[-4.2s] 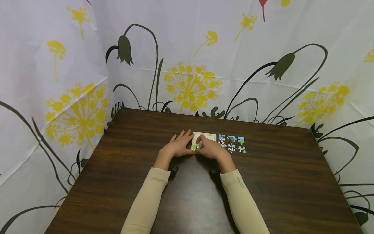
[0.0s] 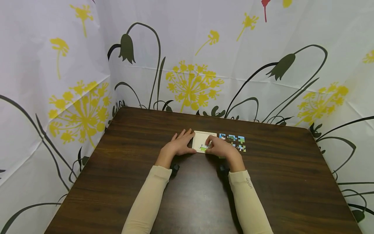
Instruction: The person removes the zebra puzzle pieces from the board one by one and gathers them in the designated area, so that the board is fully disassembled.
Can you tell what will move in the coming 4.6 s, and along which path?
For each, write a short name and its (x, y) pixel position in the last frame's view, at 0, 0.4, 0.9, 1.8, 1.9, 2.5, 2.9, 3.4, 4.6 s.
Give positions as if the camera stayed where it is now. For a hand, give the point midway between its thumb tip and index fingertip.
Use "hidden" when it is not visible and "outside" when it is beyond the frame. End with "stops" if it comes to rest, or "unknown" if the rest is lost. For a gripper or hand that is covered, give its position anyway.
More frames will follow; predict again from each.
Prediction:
puzzle piece with zebra legs and grass: (203, 148) (203, 148) (209, 147) (231, 156) (231, 156) hidden hidden hidden (232, 156)
green, black and white corner puzzle piece: (212, 148) (212, 148) (212, 148) (212, 148) (212, 148) (212, 148) (211, 148) (211, 148) (244, 157)
right hand: (199, 148) (199, 146) (207, 144) (226, 151) (226, 151) (205, 144) (204, 146) (205, 144) (238, 152)

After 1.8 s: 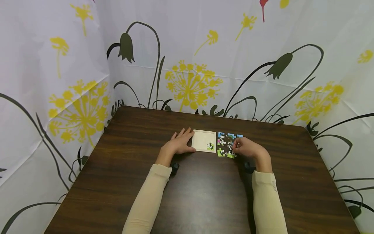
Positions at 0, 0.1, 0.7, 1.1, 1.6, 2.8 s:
green, black and white corner puzzle piece: (210, 146) (210, 146) (210, 146) (210, 146) (210, 147) (243, 156)
right hand: (226, 150) (225, 150) (205, 142) (203, 145) (205, 142) (237, 150)

